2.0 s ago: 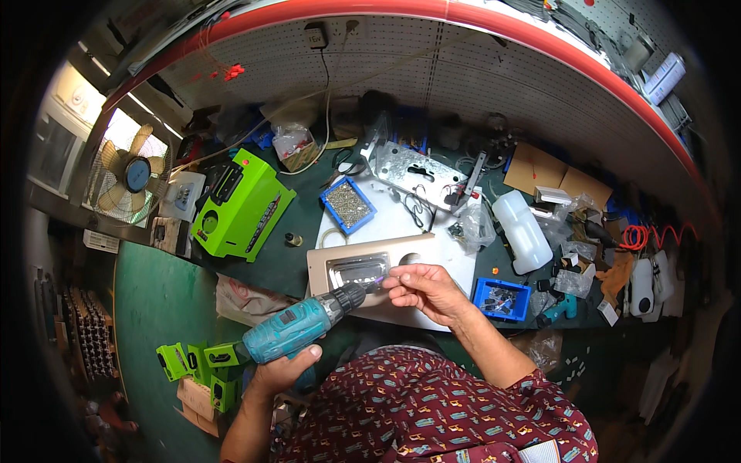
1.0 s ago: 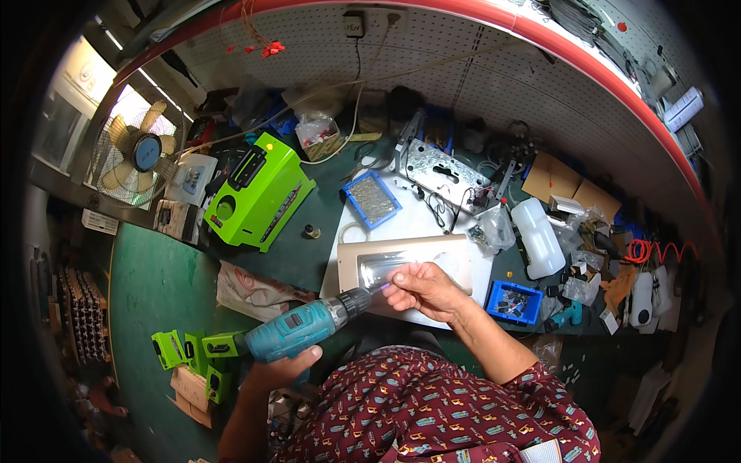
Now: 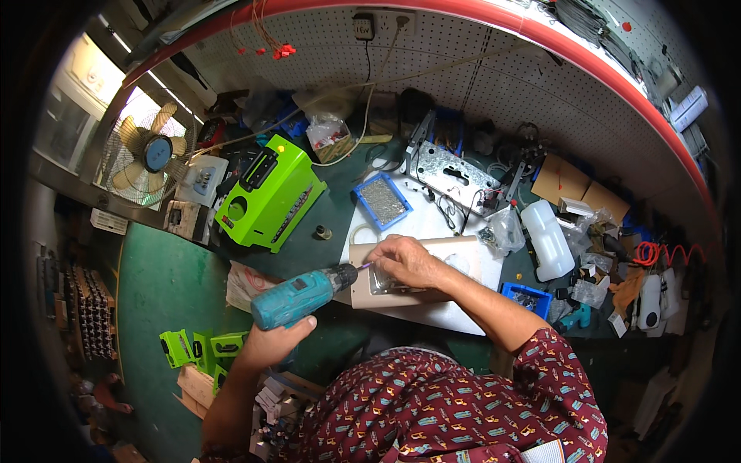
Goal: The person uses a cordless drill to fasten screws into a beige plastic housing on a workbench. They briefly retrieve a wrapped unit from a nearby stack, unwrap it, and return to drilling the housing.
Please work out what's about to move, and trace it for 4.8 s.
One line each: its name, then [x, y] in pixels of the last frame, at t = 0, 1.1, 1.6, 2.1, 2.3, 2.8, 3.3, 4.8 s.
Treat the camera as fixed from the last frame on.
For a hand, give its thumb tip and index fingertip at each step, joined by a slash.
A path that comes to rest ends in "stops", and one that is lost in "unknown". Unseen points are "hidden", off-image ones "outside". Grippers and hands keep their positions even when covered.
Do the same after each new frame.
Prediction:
teal cordless drill: [296, 297] [313, 263] [308, 259] [340, 246] [339, 245] [323, 248] [320, 250] [335, 253]
left hand: [311, 322]/[309, 305] [322, 295]/[326, 270] [317, 289]/[317, 273] [327, 277]/[339, 250] [337, 276]/[356, 251] [314, 281]/[328, 259] [314, 281]/[323, 261] [346, 281]/[357, 255]
right hand: [379, 264]/[376, 263] [382, 266]/[367, 256] [384, 264]/[368, 257] [382, 263]/[368, 257] [415, 255]/[402, 248] [467, 261]/[470, 252] [505, 305]/[507, 305] [487, 287]/[490, 285]

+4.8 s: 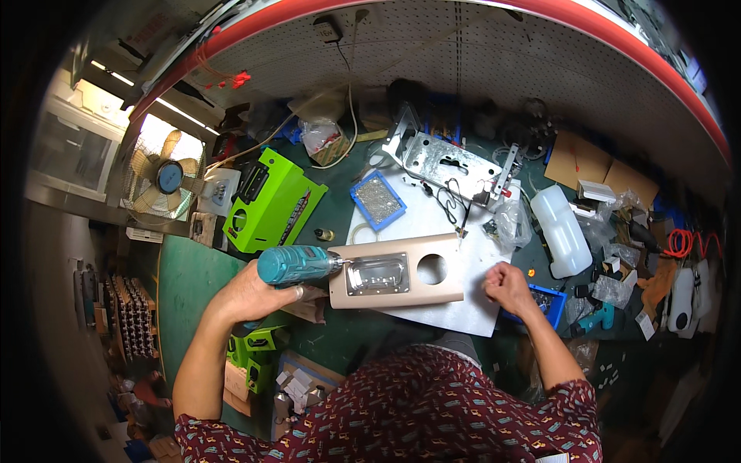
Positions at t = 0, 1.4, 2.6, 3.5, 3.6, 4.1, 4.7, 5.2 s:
teal cordless drill: [294, 265] [295, 268] [293, 267] [296, 266] [297, 265] [296, 266] [259, 277] [312, 267]
left hand: [306, 291]/[317, 265] [302, 298]/[305, 276] [301, 295]/[303, 279] [298, 295]/[298, 285] [299, 293]/[299, 283] [300, 296]/[303, 279] [281, 304]/[277, 291] [318, 279]/[304, 267]
right hand: [487, 287]/[491, 285] [360, 254]/[335, 259] [361, 247]/[338, 259] [359, 248]/[336, 265] [358, 249]/[335, 266] [356, 248]/[334, 268] [402, 248]/[386, 265] [431, 265]/[419, 269]

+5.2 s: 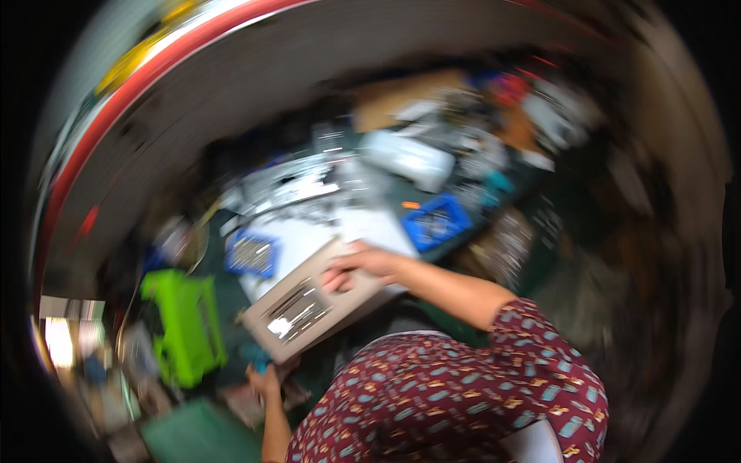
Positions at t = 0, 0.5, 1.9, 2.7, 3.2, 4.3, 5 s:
teal cordless drill: [257, 357] [256, 335] stops
beige housing with round hole and metal insert: [313, 301] [439, 342] [552, 379] [640, 332] [634, 332] hidden hidden
left hand: [270, 362]/[251, 363] [289, 323]/[273, 317] [430, 289]/[425, 289] [565, 267]/[564, 267] [581, 265]/[578, 267] [469, 352]/[465, 354] [496, 406]/[495, 404]
right hand: [332, 261]/[327, 274] [475, 376]/[461, 372] [562, 381]/[558, 383] [640, 332]/[639, 334] [635, 329]/[634, 332] [543, 310]/[538, 311] [474, 298]/[472, 296]

